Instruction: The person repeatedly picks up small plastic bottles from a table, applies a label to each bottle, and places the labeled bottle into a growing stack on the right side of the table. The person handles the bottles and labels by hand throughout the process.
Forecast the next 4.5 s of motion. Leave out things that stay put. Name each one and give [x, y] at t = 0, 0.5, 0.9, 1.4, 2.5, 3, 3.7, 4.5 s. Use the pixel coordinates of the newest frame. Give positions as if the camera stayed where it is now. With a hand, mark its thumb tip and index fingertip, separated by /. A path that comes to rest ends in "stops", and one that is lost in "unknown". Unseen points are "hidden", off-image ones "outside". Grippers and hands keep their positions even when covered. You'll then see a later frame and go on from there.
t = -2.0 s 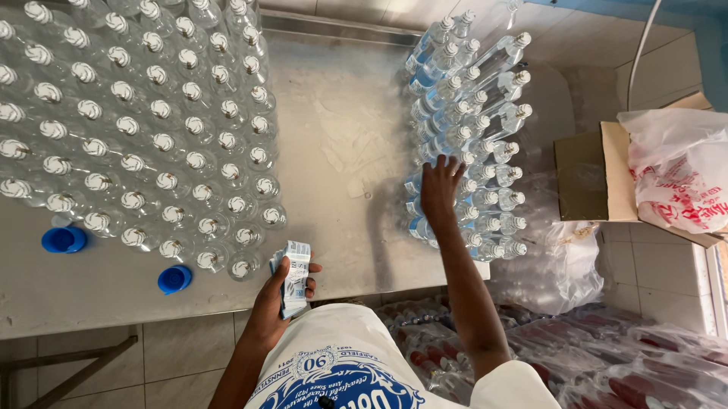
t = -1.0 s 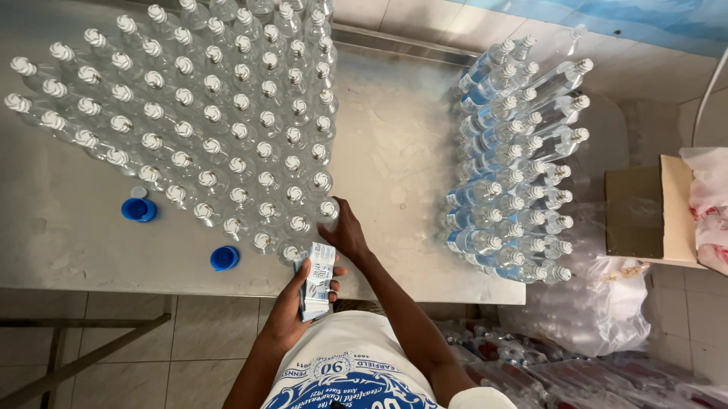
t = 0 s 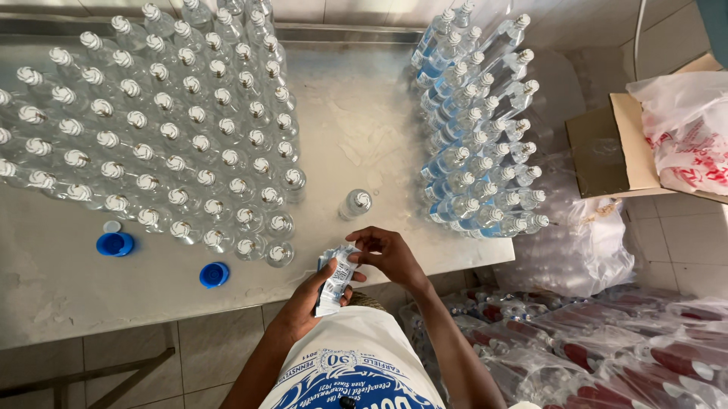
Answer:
stack of blue and white labels: [334, 281] [327, 269] [325, 270] [325, 270] [307, 283] [326, 264] [329, 255] [279, 295]
clear bottle with white cap: [356, 203] [356, 203] [356, 203] [358, 202] [354, 205] [359, 194] [439, 139] [444, 141]
blue and white sleeve label: [344, 264] [362, 225] [359, 206] [356, 203] [349, 209] [355, 201] [430, 146] [431, 151]
left hand: [336, 260]/[359, 266] [321, 247]/[347, 249] [318, 250]/[343, 251] [318, 249]/[341, 251] [298, 264]/[322, 261] [318, 245]/[340, 243] [319, 237]/[341, 235] [265, 277]/[292, 266]
right hand: [352, 261]/[348, 238] [364, 213]/[363, 204] [372, 199]/[369, 188] [353, 217]/[364, 183] [342, 222]/[361, 194] [367, 205]/[350, 192] [445, 136]/[439, 131] [303, 205]/[314, 171]

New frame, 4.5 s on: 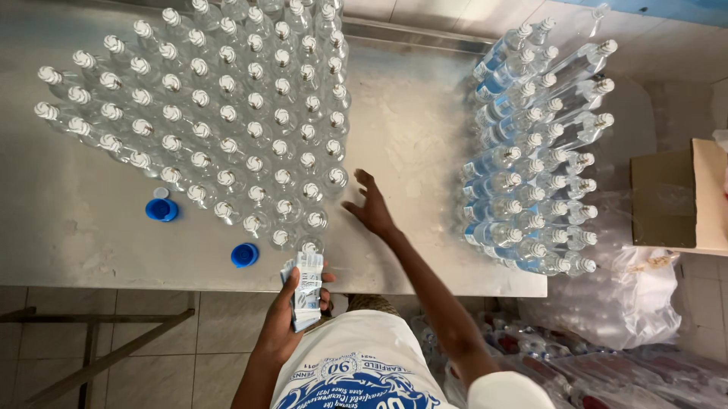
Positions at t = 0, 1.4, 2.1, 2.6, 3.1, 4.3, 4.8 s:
stack of blue and white labels: [307, 291] [351, 309] [346, 312] [350, 290] [358, 271] [353, 268] [346, 270]
clear bottle with white cap: [336, 181] [336, 181] [336, 181] [336, 181] [336, 181] [392, 211] [388, 213]
blue and white sleeve label: hidden [362, 300] [360, 305] [382, 271] [398, 211] [394, 210] [387, 216]
left hand: [297, 271]/[323, 263] [359, 292]/[376, 296] [348, 293]/[373, 294] [351, 268]/[375, 266] [354, 249]/[375, 250] [347, 247]/[367, 246] [339, 249]/[360, 249]
right hand: [342, 203]/[358, 170] [369, 296]/[373, 276] [380, 293]/[377, 281] [405, 261]/[400, 255] [410, 204]/[409, 198] [393, 225]/[404, 196] [381, 225]/[392, 202]

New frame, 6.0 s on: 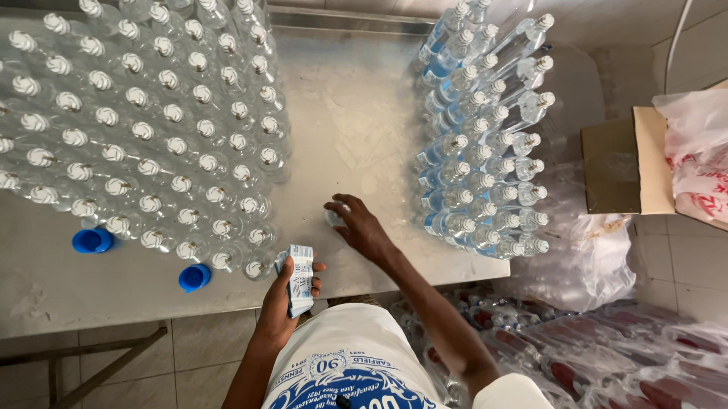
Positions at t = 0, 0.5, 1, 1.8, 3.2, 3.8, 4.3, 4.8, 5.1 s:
stack of blue and white labels: [299, 279] [299, 274] [285, 285] [275, 289] [285, 327] [290, 336] [295, 327] [307, 304] [298, 297]
clear bottle with white cap: [338, 215] [432, 122] [430, 126] [424, 126] [438, 127] stops
clear bottle with white cap: [273, 164] [273, 164] [273, 164] [273, 164] [337, 225] stops
blue and white sleeve label: [333, 218] [424, 131] [423, 135] [416, 134] [425, 134] stops
blue and white sleeve label: hidden hidden hidden hidden hidden [292, 333] [297, 327] [311, 293] [318, 253]
left hand: [289, 260]/[313, 254] [286, 255]/[311, 248] [271, 266]/[298, 257] [259, 272]/[286, 260] [279, 308]/[311, 302] [286, 315]/[313, 311] [291, 306]/[320, 303] [301, 288]/[331, 282] [291, 278]/[322, 272]
right hand: [336, 228]/[327, 205] [429, 129]/[432, 107] [444, 125]/[430, 114] [424, 137]/[423, 124] [323, 238]/[348, 214] [303, 316]/[303, 291] [318, 306]/[318, 288] [328, 277]/[326, 256] [348, 239]/[345, 228]

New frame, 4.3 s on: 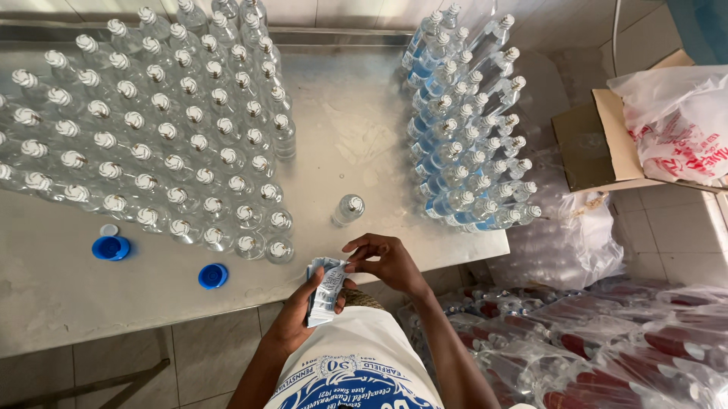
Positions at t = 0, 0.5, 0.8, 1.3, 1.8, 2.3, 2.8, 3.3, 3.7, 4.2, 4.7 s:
stack of blue and white labels: [325, 291] [334, 270] [324, 266] [324, 266] [319, 271] [313, 277] [303, 286] [306, 282] [325, 256] [317, 251] [310, 261]
clear bottle with white cap: [349, 209] [349, 209] [349, 209] [349, 209] [351, 207] [350, 210] [349, 214] [349, 212] [354, 189] [416, 97] [420, 95]
blue and white sleeve label: [332, 281] [341, 253] [343, 219] [356, 207] [348, 205] [348, 211] [343, 217] [342, 216] [349, 196] [409, 107] [410, 107]
left hand: [321, 269]/[346, 269] [329, 253]/[353, 251] [317, 247]/[343, 244] [317, 246]/[339, 246] [311, 252]/[333, 252] [306, 257]/[327, 256] [293, 267]/[317, 263] [298, 263]/[321, 260] [317, 237]/[338, 234] [306, 233]/[326, 229] [297, 244]/[319, 239]
right hand: [346, 267]/[344, 252] [352, 242]/[348, 224] [365, 210]/[361, 200] [366, 201]/[363, 192] [352, 215]/[358, 196] [347, 225]/[356, 186] [341, 230]/[352, 192] [339, 228]/[357, 187] [357, 195]/[349, 178] [421, 103]/[414, 87] [289, 157]/[293, 126]

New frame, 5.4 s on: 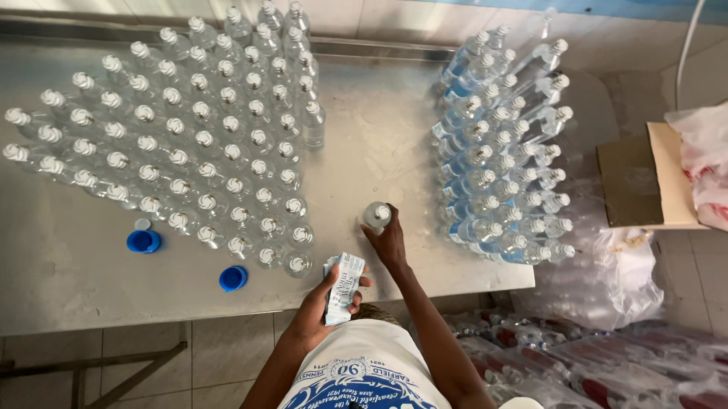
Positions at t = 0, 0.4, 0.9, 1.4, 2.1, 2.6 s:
stack of blue and white labels: [344, 289] [351, 296] [354, 296] [346, 285] [339, 282] [328, 290]
blue and white sleeve label: hidden [357, 284] [363, 284] [381, 211] [375, 213] [369, 218]
left hand: [335, 268]/[365, 268] [350, 274]/[369, 281] [351, 275]/[375, 272] [342, 266]/[365, 263] [333, 264]/[354, 261] [321, 272]/[343, 267]
right hand: [361, 227]/[384, 205] [365, 271]/[365, 257] [373, 271]/[376, 260] [393, 201]/[390, 195] [375, 227]/[381, 198] [367, 228]/[377, 205]

